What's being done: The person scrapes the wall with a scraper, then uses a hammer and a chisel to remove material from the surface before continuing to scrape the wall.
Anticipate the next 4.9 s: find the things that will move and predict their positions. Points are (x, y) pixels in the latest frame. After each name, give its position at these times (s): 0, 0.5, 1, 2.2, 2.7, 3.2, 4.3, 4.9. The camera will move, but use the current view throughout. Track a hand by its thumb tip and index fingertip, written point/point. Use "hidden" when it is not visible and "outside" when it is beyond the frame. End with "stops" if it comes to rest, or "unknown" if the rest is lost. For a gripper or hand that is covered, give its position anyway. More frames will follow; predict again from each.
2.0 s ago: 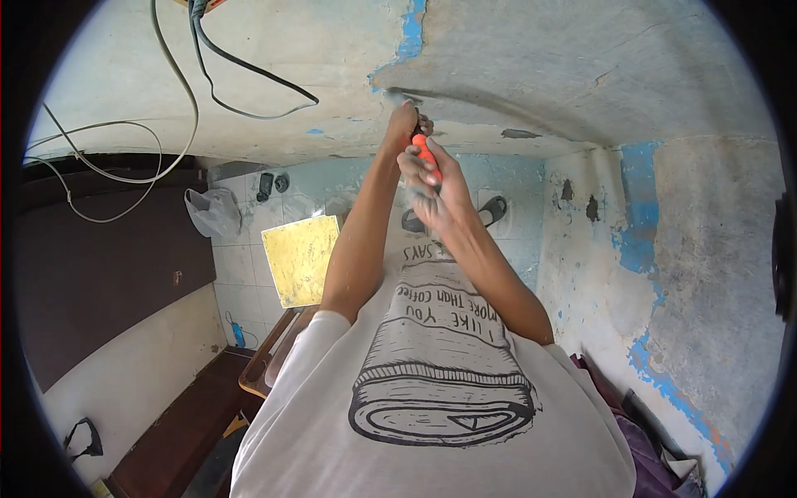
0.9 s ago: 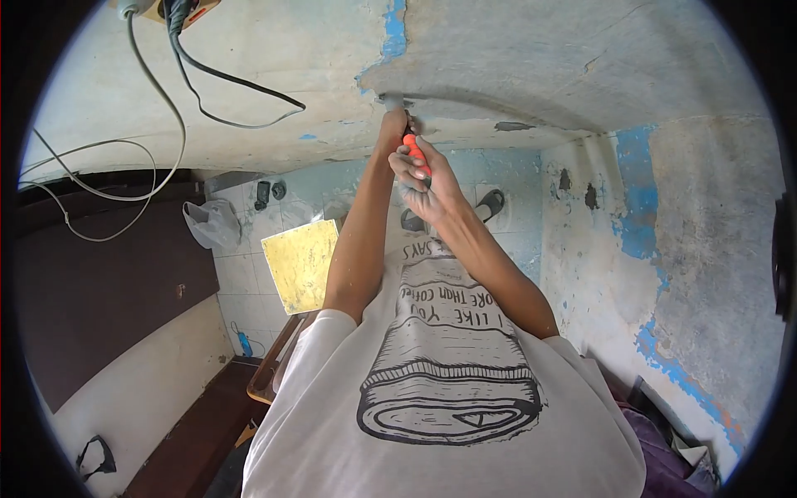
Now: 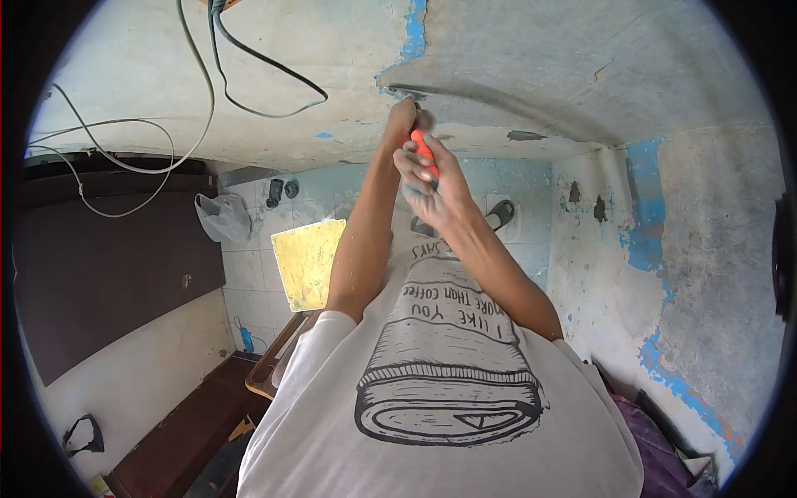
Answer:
long scraper with orange and black handle: (417, 129) (426, 135) (466, 170) (436, 132) (423, 142) (427, 134) (424, 140) (431, 143)
left hand: (415, 99)/(412, 107) (419, 105)/(424, 115) (438, 133)/(453, 139) (409, 112)/(420, 110) (405, 115)/(416, 116) (406, 113)/(415, 112) (413, 112)/(415, 113) (412, 120)/(421, 122)
right hand: (425, 131)/(419, 144) (438, 142)/(433, 154) (488, 207)/(493, 191) (447, 156)/(443, 143) (427, 175)/(429, 167) (442, 163)/(434, 143) (430, 174)/(430, 160) (446, 172)/(439, 153)

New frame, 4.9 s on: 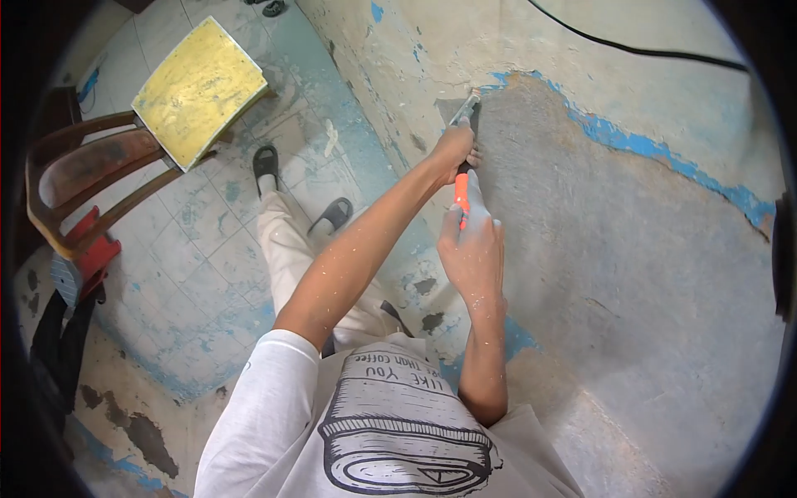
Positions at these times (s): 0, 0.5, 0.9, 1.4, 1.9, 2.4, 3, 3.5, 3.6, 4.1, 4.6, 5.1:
long scraper with orange and black handle: (464, 167) (458, 207) (478, 164) (484, 152) (493, 156) (494, 150) (493, 146) (491, 152) (490, 146) stops
left hand: (470, 123)/(473, 136) (471, 157)/(468, 171) (491, 120)/(483, 138) (497, 111)/(489, 124) (501, 122)/(491, 126) (498, 112)/(488, 116) (496, 116)/(492, 115) (487, 119)/(487, 119) (486, 118)/(486, 116) (490, 108)/(483, 107) (481, 108)/(474, 110) (494, 111)/(480, 115)
right hand: (456, 219)/(469, 191) (464, 258)/(444, 240) (489, 211)/(471, 188) (502, 193)/(478, 174) (521, 204)/(472, 195) (507, 207)/(479, 197) (513, 204)/(481, 193) (500, 204)/(469, 194) (511, 205)/(481, 196) (501, 192)/(479, 186) (499, 190)/(474, 183) (492, 196)/(478, 189)

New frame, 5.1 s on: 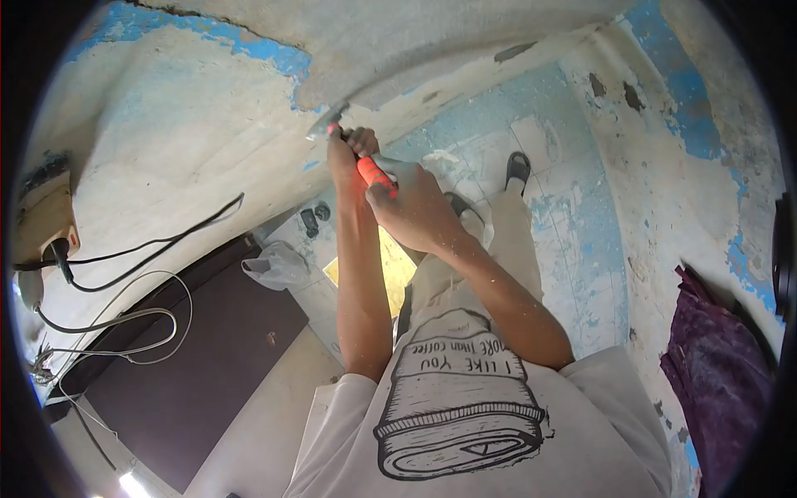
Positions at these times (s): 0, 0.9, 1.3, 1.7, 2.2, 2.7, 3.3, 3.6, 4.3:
long scraper with orange and black handle: (357, 157) (363, 151) (365, 152) (366, 152) (367, 154) (371, 152) (376, 151) stops
left hand: (342, 123)/(348, 141) (349, 123)/(350, 138) (351, 122)/(354, 137) (343, 125)/(354, 136) (345, 120)/(355, 134) (358, 120)/(361, 133) (356, 122)/(364, 133) stops
right hand: (380, 188)/(384, 188) (380, 175)/(383, 178) (385, 178)/(385, 174) (386, 176)/(382, 164) (387, 185)/(385, 175) (390, 178)/(391, 168) (393, 176)/(391, 161) (396, 177)/(394, 157) (401, 177)/(398, 151)

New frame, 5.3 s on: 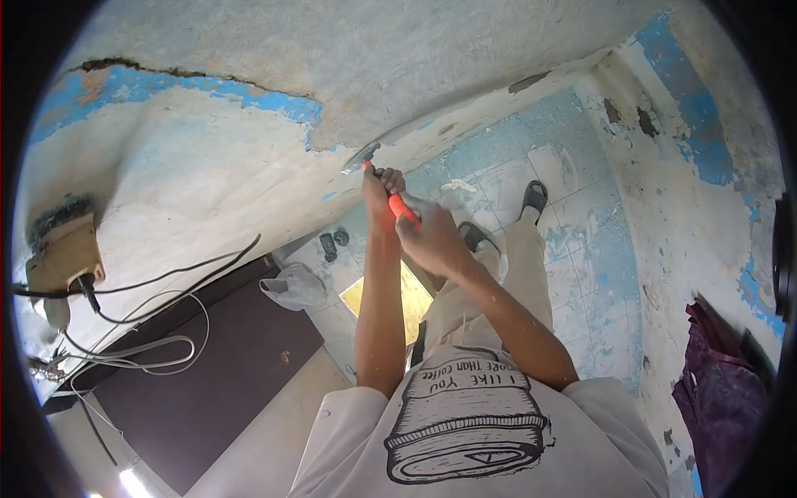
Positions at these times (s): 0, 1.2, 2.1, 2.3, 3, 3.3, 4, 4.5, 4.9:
long scraper with orange and black handle: (389, 194) (387, 194) (411, 175) (411, 170) (409, 186) (409, 188) (409, 191) (408, 193) (393, 196)
left hand: (371, 160)/(380, 174) (364, 161)/(374, 178) (386, 151)/(396, 152) (392, 150)/(396, 151) (386, 154)/(395, 159) (386, 153)/(395, 160) (387, 156)/(396, 162) (374, 154)/(388, 160) (360, 152)/(374, 159)
right hand: (405, 220)/(402, 200) (408, 221)/(402, 209) (426, 196)/(420, 180) (419, 189)/(413, 179) (418, 214)/(416, 189) (421, 217)/(420, 192) (420, 220)/(417, 188) (432, 230)/(422, 196) (400, 236)/(391, 202)

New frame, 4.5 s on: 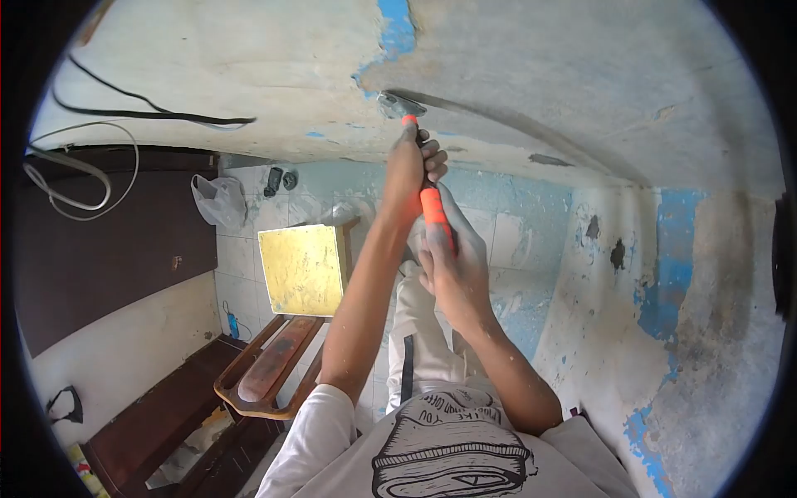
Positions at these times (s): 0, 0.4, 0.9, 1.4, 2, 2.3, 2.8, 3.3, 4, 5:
long scraper with orange and black handle: (426, 181) (414, 173) (404, 170) (401, 166) (387, 170) (393, 173) (396, 173) (406, 166) (444, 202) (432, 173)
left hand: (415, 125)/(423, 139) (404, 115)/(413, 129) (398, 114)/(407, 131) (395, 108)/(404, 123) (389, 113)/(398, 132) (391, 113)/(400, 131) (390, 111)/(401, 130) (395, 113)/(407, 126) (409, 137)/(434, 148) (395, 112)/(419, 123)
right hand: (437, 228)/(439, 192) (413, 215)/(416, 177) (384, 217)/(391, 187) (380, 220)/(375, 198) (362, 226)/(371, 196) (368, 221)/(373, 192) (375, 230)/(379, 202) (395, 210)/(391, 198) (463, 267)/(446, 218) (436, 233)/(433, 177)

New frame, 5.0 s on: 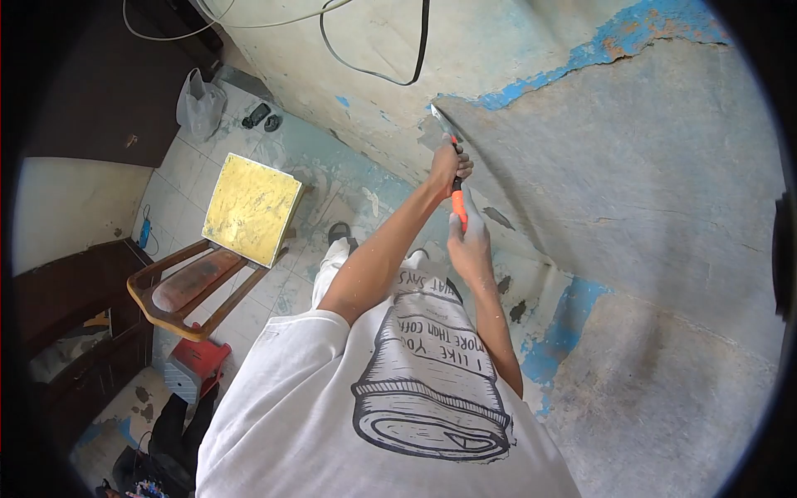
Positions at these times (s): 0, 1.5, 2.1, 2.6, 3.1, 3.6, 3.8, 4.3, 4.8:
left hand: (446, 133)/(458, 149) (457, 140)/(463, 153) (463, 146)/(469, 157) (454, 141)/(459, 153) stops
right hand: (456, 219)/(467, 187) (461, 218)/(467, 191) (471, 222)/(475, 197) (453, 209)/(457, 184) (466, 207)/(462, 201) (460, 208)/(465, 183) (454, 208)/(450, 194) (457, 210)/(457, 189) (457, 210)/(461, 189)

